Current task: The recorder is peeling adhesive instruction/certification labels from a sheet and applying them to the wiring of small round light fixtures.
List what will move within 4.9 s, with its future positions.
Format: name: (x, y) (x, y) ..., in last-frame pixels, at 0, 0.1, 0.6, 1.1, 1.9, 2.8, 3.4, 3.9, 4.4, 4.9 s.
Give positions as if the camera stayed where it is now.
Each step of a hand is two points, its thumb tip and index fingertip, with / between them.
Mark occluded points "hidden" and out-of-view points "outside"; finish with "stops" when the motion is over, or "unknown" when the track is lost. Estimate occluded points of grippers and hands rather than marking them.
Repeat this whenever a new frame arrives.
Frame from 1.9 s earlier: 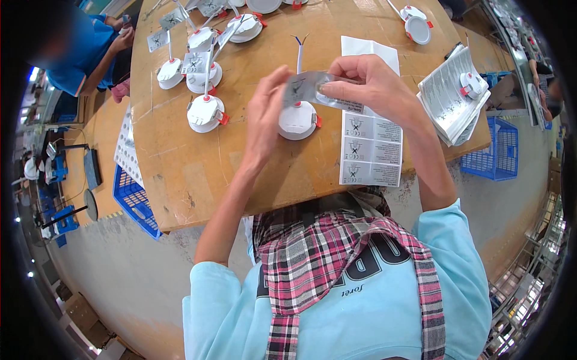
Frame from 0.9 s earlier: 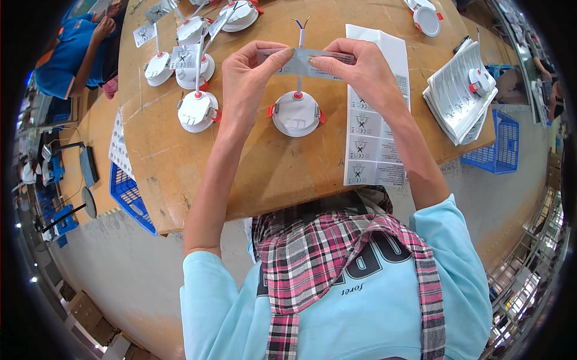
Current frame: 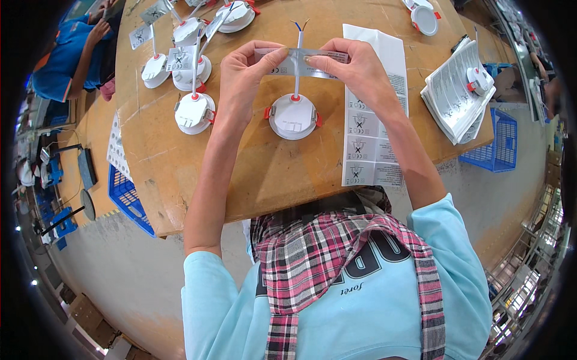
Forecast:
silver certification label: (299, 63) (299, 63) (304, 70) (309, 59) (299, 65) (288, 72) (298, 58) stops
left hand: (283, 52)/(283, 51) (284, 53)/(284, 51) (293, 56)/(297, 58) (314, 118)/(293, 86) (258, 85)/(260, 72) (304, 57)/(313, 59) (287, 45)/(290, 51) (285, 46)/(288, 51) (284, 46)/(287, 48) (280, 42)/(288, 44)
right hand: (312, 63)/(318, 62) (312, 64)/(317, 62) (303, 61)/(316, 49) (312, 51)/(323, 57) (303, 54)/(310, 55) (307, 65)/(309, 59) (314, 56)/(317, 55) (309, 59)/(317, 55) (311, 58)/(317, 53) (314, 57)/(320, 52)

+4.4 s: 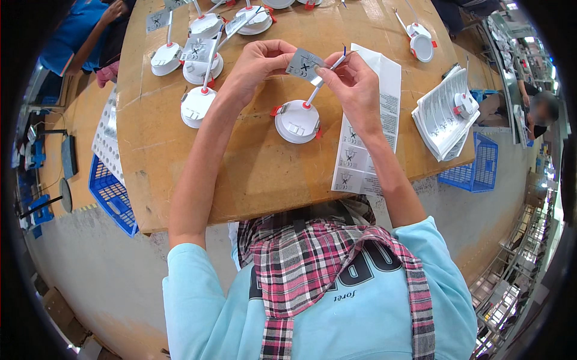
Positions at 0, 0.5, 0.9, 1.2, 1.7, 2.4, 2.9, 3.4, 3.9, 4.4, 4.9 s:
round white light fixture with red clips: (298, 121) (300, 123) (301, 122) (301, 123) (297, 121) (299, 125) (286, 108) (235, 78) (227, 83) stops
silver certification label: (307, 67) (308, 66) (309, 67) (309, 68) (307, 67) (300, 69) (276, 55) (218, 32) (211, 31) stops
round white light fixture with red clips: (422, 48) (422, 48) (422, 48) (422, 48) (422, 48) (422, 48) (422, 48) (426, 45) (322, 83) (295, 106) (287, 105)
left hand: (295, 56)/(297, 58) (295, 52)/(300, 55) (292, 47)/(301, 55) (298, 55)/(300, 60) (291, 51)/(298, 57) (274, 50)/(264, 38) (294, 125)/(293, 101) (246, 88)/(241, 64) (337, 104)/(320, 51) (302, 122)/(298, 81) (294, 116)/(291, 77)
right hand: (320, 70)/(325, 67) (323, 70)/(329, 66) (324, 69)/(329, 66) (325, 68)/(330, 60) (314, 71)/(320, 75) (310, 71)/(312, 71) (320, 55)/(317, 59) (412, 43)/(425, 32) (328, 63)/(312, 56) (306, 57)/(300, 63) (327, 35)/(320, 33)

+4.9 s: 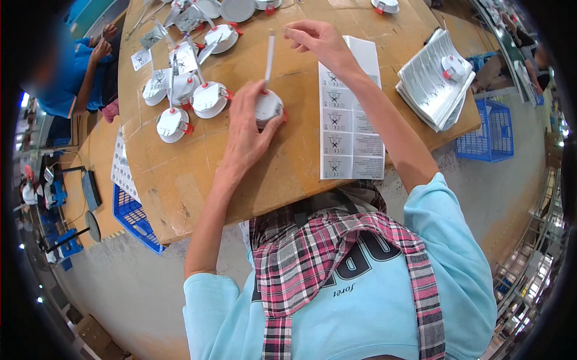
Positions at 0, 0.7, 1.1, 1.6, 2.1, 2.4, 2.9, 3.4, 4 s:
round white light fixture with red clips: (267, 107) (254, 106) stops
silver certification label: hidden (351, 84) (349, 87) (346, 83) (353, 81) (352, 82) (380, 91) (388, 92) (328, 77)
white backing sheet with silver labels: (352, 111) (349, 112) (350, 119) (346, 115) (347, 114) (347, 119) (342, 114) (366, 122) (365, 120)
left hand: (277, 116)/(265, 81) (326, 66)/(319, 67) (321, 66)/(323, 73) (323, 68)/(311, 57) (327, 70)/(315, 58) (329, 75)/(317, 59) (316, 67)/(305, 50) (351, 77)/(349, 67) (318, 86)/(300, 72)
right hand: (289, 34)/(284, 34) (357, 103)/(356, 93) (341, 86)/(342, 74) (334, 83)/(338, 76) (341, 84)/(348, 77) (342, 85)/(347, 78) (394, 92)/(403, 89) (387, 65)/(391, 62) (347, 81)/(349, 81)

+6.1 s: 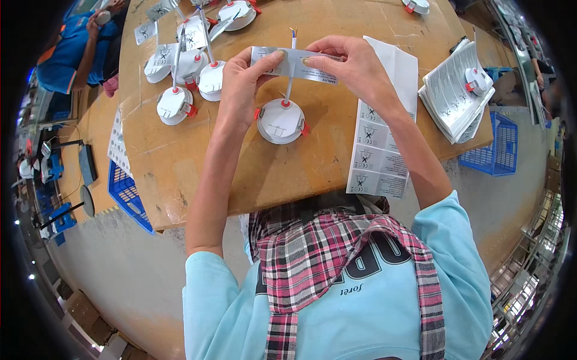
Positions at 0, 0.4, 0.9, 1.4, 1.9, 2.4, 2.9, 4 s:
round white light fixture with red clips: (280, 121) (282, 123) (285, 121) (291, 115) (294, 114) (291, 119) (292, 119) (295, 109)
silver certification label: (294, 65) (295, 66) (302, 67) (311, 63) (304, 57) (307, 64) (309, 65) (306, 49)
left hand: (277, 54)/(279, 54) (277, 54)/(282, 55) (282, 57)/(288, 56) (304, 115)/(276, 83) (307, 116)/(274, 79) (271, 67)/(278, 55) (320, 42)/(351, 65) (287, 42)/(297, 40)
right hand: (310, 63)/(311, 56) (312, 64)/(312, 57) (294, 59)/(309, 63) (314, 45)/(324, 55) (303, 61)/(310, 59) (310, 56)/(317, 50) (315, 63)/(323, 56) (323, 49)/(328, 47)

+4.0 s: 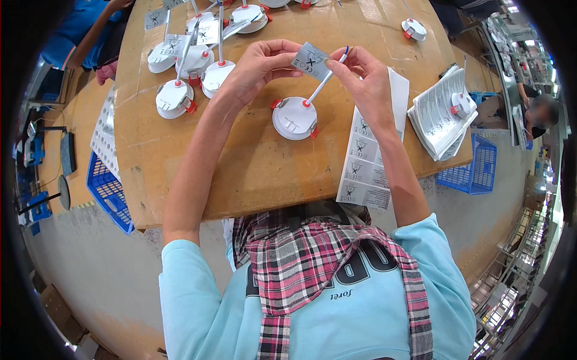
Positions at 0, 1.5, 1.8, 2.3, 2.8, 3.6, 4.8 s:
round white light fixture with red clips: (295, 118) (296, 119) (297, 120) (298, 119) (290, 98) (283, 113) (284, 107)
silver certification label: (312, 62) (315, 63) (315, 64) (314, 65) (315, 48) (324, 72) (312, 57)
right hand: (329, 64)/(333, 63) (332, 62)/(334, 63) (331, 64)/(334, 65) (332, 65)/(334, 66) (358, 49)/(368, 42) (339, 91)/(344, 95) (340, 51)/(335, 52)

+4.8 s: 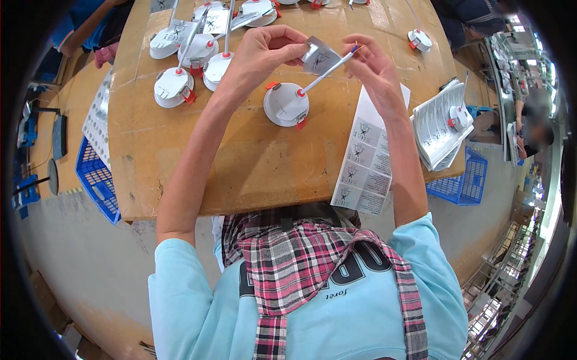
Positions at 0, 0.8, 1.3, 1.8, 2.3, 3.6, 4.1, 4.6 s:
round white light fixture with red clips: (287, 104) (293, 107) (291, 123) (299, 122) (302, 113) stops
silver certification label: (321, 58) (340, 76) (332, 82) (322, 68) (321, 59) stops
left hand: (303, 47)/(307, 44) (322, 62)/(323, 58) (307, 53)/(307, 50) (314, 54)/(314, 53) (308, 49)/(310, 48) stops
right hand: (350, 54)/(344, 55) (344, 87)/(340, 93) (343, 107)/(341, 113) (358, 81)/(358, 62) (336, 60)/(340, 61) (340, 57)/(341, 61) stops

